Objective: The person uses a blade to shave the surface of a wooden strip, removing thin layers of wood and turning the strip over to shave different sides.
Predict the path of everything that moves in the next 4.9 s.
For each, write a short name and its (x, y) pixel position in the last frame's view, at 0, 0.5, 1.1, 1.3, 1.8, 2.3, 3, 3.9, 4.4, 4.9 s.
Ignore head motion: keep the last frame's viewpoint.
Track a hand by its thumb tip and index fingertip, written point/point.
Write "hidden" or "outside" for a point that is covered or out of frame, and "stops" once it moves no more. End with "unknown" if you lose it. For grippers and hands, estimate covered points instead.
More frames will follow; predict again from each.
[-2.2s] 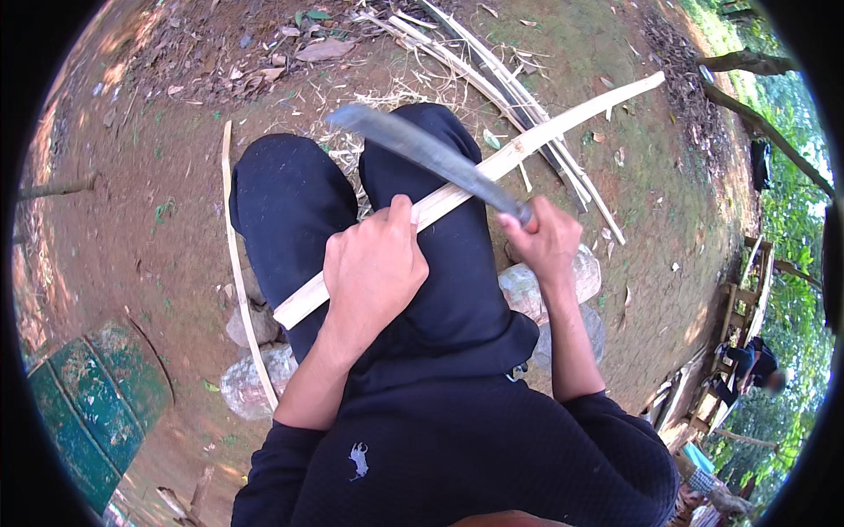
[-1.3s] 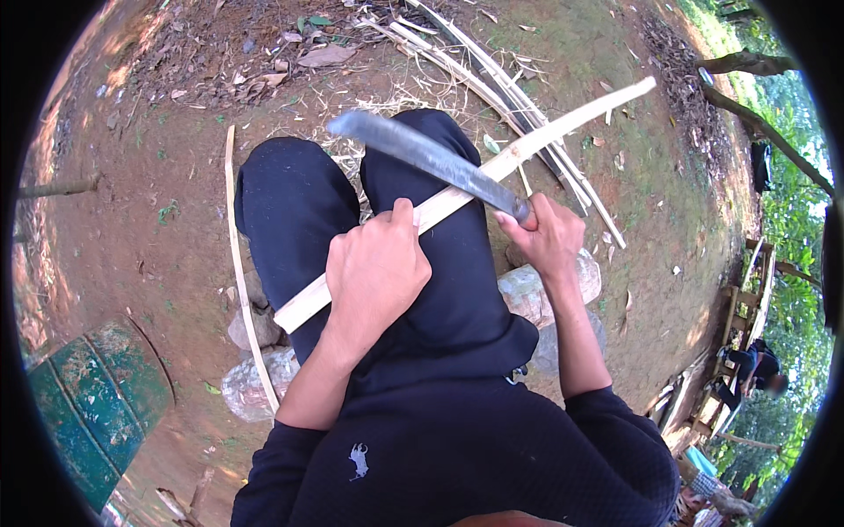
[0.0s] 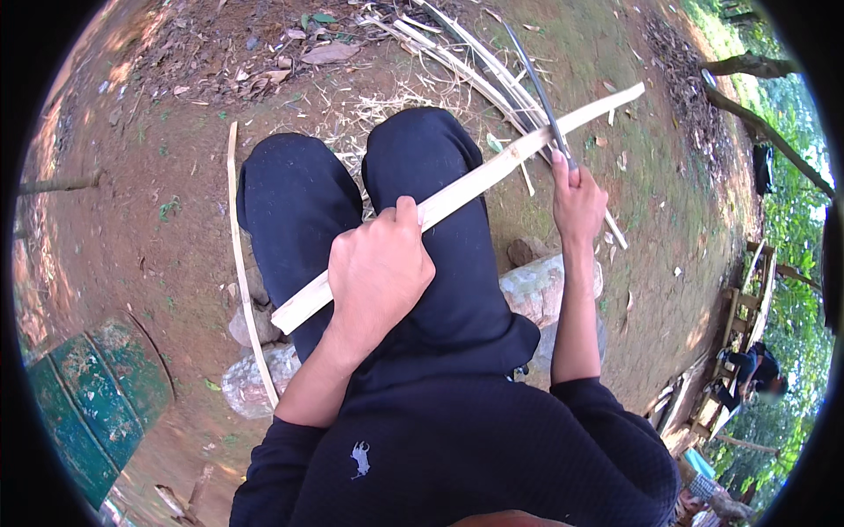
machete with wooden handle: (541, 95) (425, 154) (422, 160) (417, 164) (552, 107) (532, 104) (565, 102) (476, 132) (480, 129) (645, 121)
wide pale wooden strip: (493, 170) (496, 169) (501, 171) (503, 162) (502, 171) (503, 166) (495, 171) (518, 149) (512, 154) (493, 167)
left hand: (411, 218)/(402, 225) (413, 213)/(403, 224) (416, 216)/(407, 224) (421, 213)/(413, 220) (415, 214)/(406, 225) (417, 218)/(407, 229) (425, 231)/(410, 237) (425, 219)/(412, 220) (432, 216)/(415, 223) (396, 226)/(386, 234)
right hand: (549, 161)/(563, 193) (471, 216)/(510, 233) (475, 214)/(517, 230) (475, 220)/(519, 224) (564, 174)/(575, 210) (547, 169)/(565, 205) (571, 163)/(584, 195) (513, 186)/(553, 203) (519, 178)/(559, 190) (637, 163)/(634, 192)

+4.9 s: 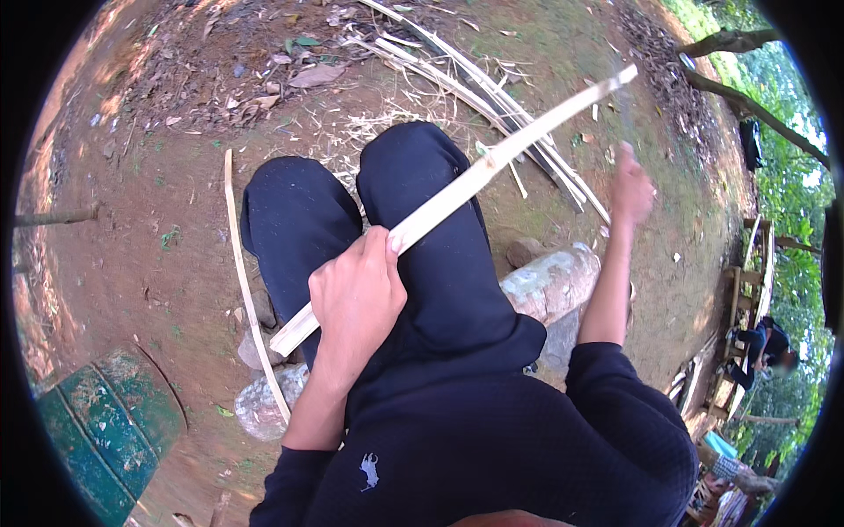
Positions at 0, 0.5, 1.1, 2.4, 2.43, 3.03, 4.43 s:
machete with wooden handle: (624, 112) (606, 125) (422, 149) (479, 126) (479, 126) (455, 144) (602, 131)
wide pale wooden strip: (480, 173) (457, 186) (437, 194) (440, 197) (440, 196) (432, 199) (354, 222)
left hand: (394, 237)/(385, 246) (320, 259)/(320, 275) (315, 273)/(310, 273) (330, 272)/(320, 268) (330, 272)/(320, 268) (307, 271)/(302, 269) (211, 306)/(205, 307)
right hand: (620, 154)/(621, 183) (602, 189)/(600, 222) (473, 203)/(514, 215) (520, 180)/(555, 199) (523, 178)/(557, 198) (504, 198)/(530, 218) (604, 171)/(609, 195)

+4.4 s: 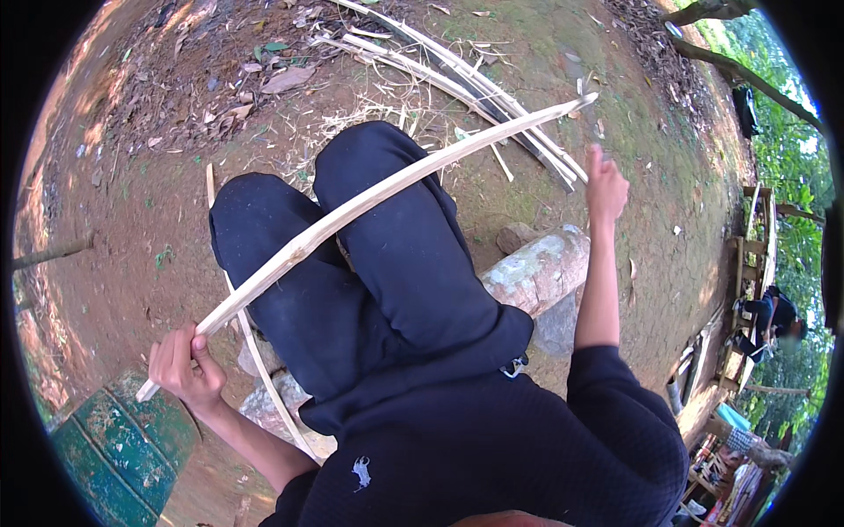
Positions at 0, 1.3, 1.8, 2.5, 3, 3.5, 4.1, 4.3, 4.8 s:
machete with wooden handle: (587, 105) (541, 105) (566, 96) (631, 125) (592, 120) (599, 94) (585, 118) (482, 138) (390, 143)
wide pale wooden strip: (323, 229) (339, 229) (346, 203) (213, 231) (241, 233) (325, 223) (370, 196) (406, 192) (397, 190)
left hand: (193, 328)/(190, 328) (274, 311)/(240, 295) (260, 308)/(265, 327) (329, 176)/(334, 170) (391, 173)/(381, 176) (241, 236)/(230, 228) (346, 220)/(326, 242) (390, 207)/(363, 231) (379, 207)/(359, 221)
right hand: (592, 148)/(600, 172) (549, 162)/(507, 183) (564, 158)/(519, 173) (615, 185)/(553, 165) (543, 157)/(519, 168) (565, 106)/(570, 122) (590, 169)/(546, 185) (498, 196)/(514, 205) (443, 197)/(486, 204)

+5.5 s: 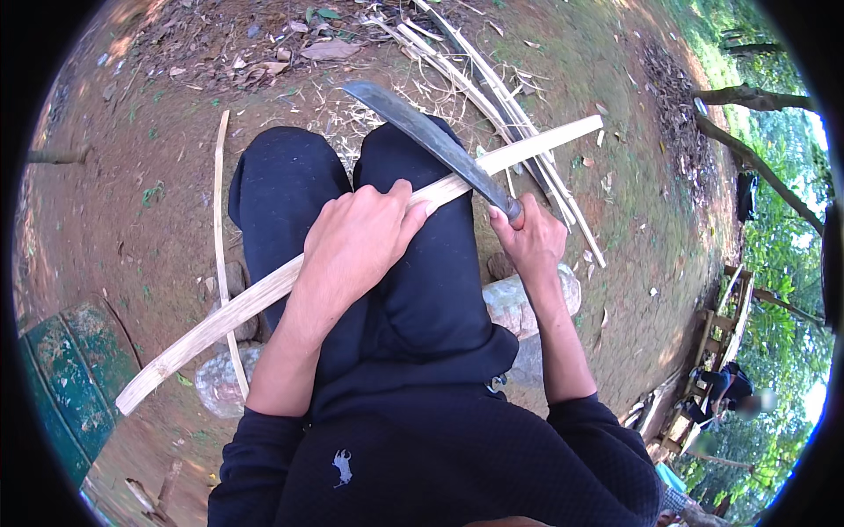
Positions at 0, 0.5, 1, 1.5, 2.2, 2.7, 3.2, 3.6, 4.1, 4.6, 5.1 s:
machete with wooden handle: (443, 148) (412, 143) (445, 130) (426, 129) (445, 134) (566, 112) (460, 157) (477, 154) (471, 147) (580, 114) (440, 141)
right hand: (485, 209)/(518, 214) (462, 204)/(503, 215) (483, 202)/(521, 223) (468, 198)/(504, 208) (488, 195)/(528, 211) (565, 180)/(566, 213) (501, 215)/(540, 228) (515, 213)/(551, 221) (508, 214)/(546, 221) (590, 173)/(596, 204) (479, 210)/(519, 225)

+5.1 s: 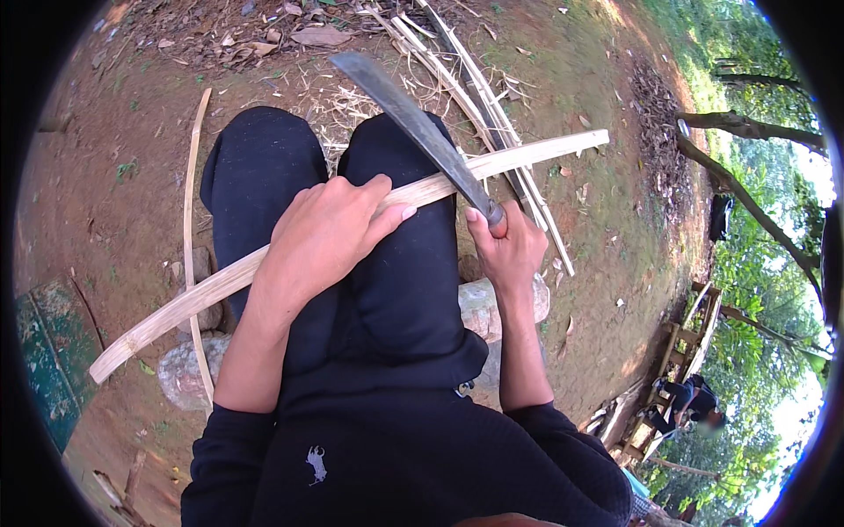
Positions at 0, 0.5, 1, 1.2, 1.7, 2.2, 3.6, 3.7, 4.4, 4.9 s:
machete with wooden handle: (426, 137) (565, 127) (431, 131) (413, 136) (421, 127) (422, 146) (441, 143) (439, 133) (428, 136) (414, 148)
right hand: (459, 211)/(498, 230) (567, 180)/(574, 210) (462, 204)/(502, 222) (456, 206)/(499, 221) (463, 197)/(504, 214) (467, 210)/(508, 223) (473, 210)/(510, 229) (464, 213)/(502, 232) (463, 207)/(500, 227) (452, 219)/(488, 241)

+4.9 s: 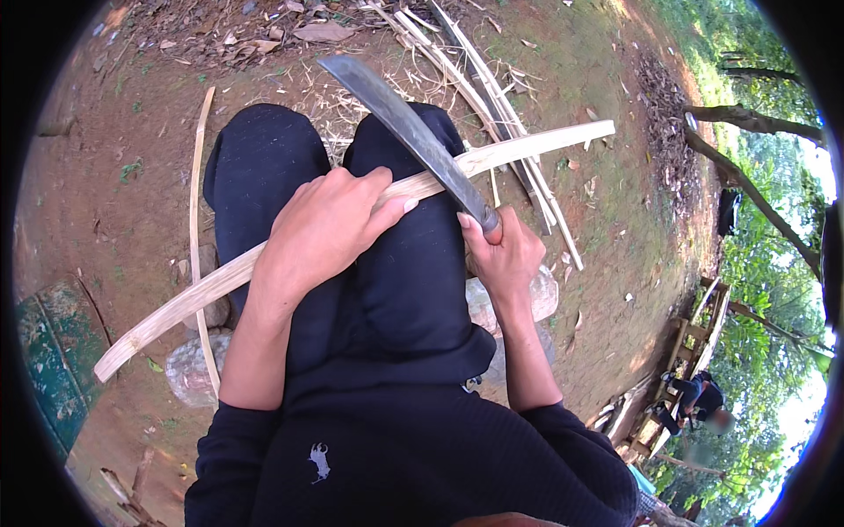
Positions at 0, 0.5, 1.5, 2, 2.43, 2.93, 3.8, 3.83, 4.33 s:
machete with wooden handle: (419, 142) (457, 118) (447, 132) (463, 118) (552, 96) (463, 105) (436, 130) (472, 114) (462, 109)
wide pale wooden strip: (423, 184) (427, 176) (431, 183) (433, 179) (432, 176) (435, 174) (432, 182) (431, 182) (437, 169)
right hand: (458, 213)/(495, 235) (484, 189)/(517, 214) (490, 200)/(524, 219) (495, 189)/(527, 209) (551, 163)/(560, 196) (484, 184)/(516, 209) (483, 194)/(520, 212) (503, 182)/(532, 206) (489, 182)/(518, 207)

